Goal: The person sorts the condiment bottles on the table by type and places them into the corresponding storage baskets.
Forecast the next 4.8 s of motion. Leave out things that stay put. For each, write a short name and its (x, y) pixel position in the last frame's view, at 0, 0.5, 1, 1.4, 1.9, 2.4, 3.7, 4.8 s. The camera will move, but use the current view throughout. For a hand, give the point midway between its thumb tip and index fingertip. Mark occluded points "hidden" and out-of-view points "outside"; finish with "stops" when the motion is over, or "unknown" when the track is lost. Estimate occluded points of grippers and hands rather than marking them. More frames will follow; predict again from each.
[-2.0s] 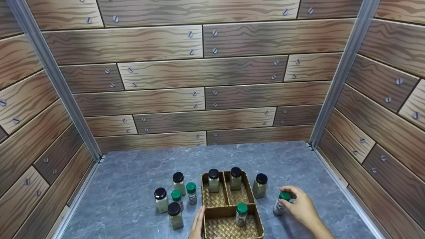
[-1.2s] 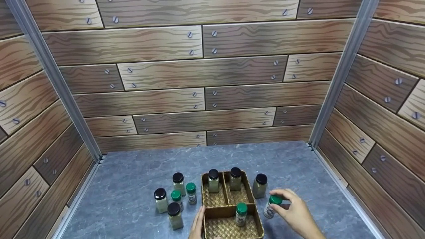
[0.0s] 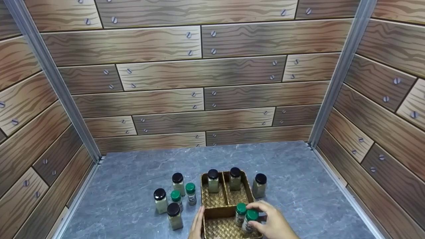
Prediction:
green-capped spice bottle: (250, 221) (246, 225) stops
right hand: (251, 215) (247, 219) (244, 221) (244, 223) (244, 223) (244, 222) (254, 194) (265, 181)

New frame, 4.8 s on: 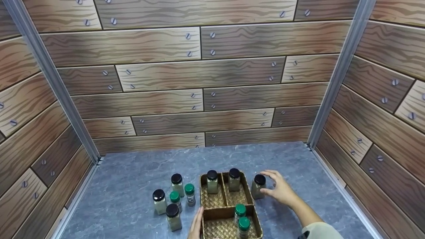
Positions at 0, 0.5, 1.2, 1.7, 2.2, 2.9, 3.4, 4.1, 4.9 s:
black-capped brown spice jar: (258, 187) (258, 187) (258, 186) (259, 188) (258, 185) (251, 179) (239, 186) (235, 190) (235, 190)
right hand: (264, 182) (260, 180) (260, 181) (261, 182) (260, 180) (253, 173) (241, 181) (237, 185) (237, 184)

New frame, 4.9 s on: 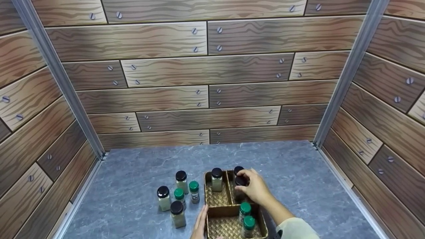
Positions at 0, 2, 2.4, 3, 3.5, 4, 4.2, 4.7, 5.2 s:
right hand: (242, 182) (254, 189) (256, 196) (257, 213) stops

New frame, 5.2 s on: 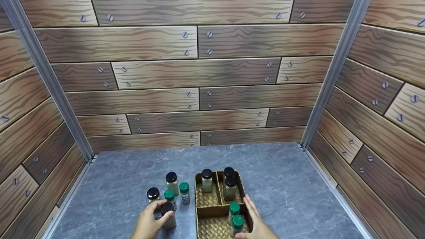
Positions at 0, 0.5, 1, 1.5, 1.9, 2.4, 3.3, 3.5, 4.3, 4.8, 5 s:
black-capped brown spice jar: (168, 215) (168, 216) (172, 218) (179, 209) (186, 200) (205, 193) (228, 190) (230, 193) (231, 197) stops
left hand: (179, 207) (179, 208) (183, 209) (191, 200) (197, 192) (215, 187) (237, 182) (240, 185) (240, 193) stops

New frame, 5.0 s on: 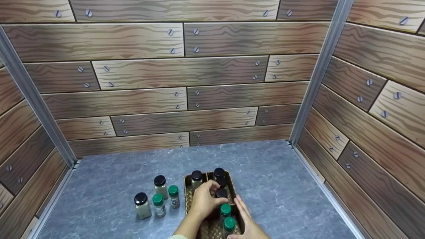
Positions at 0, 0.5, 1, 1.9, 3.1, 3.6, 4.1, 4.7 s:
left hand: (230, 194) (229, 194) (221, 192) (189, 185) (172, 196) (172, 197) (172, 201) (171, 201)

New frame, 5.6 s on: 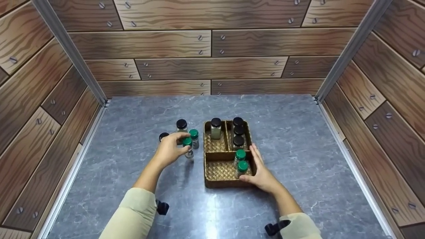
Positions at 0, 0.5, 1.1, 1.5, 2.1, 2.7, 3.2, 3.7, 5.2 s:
green-capped spice bottle: (189, 148) (197, 147) (212, 150) (216, 154) (218, 159) stops
left hand: (198, 143) (206, 143) (221, 146) (225, 150) (228, 155) (228, 156) (227, 157) (228, 157) (208, 146)

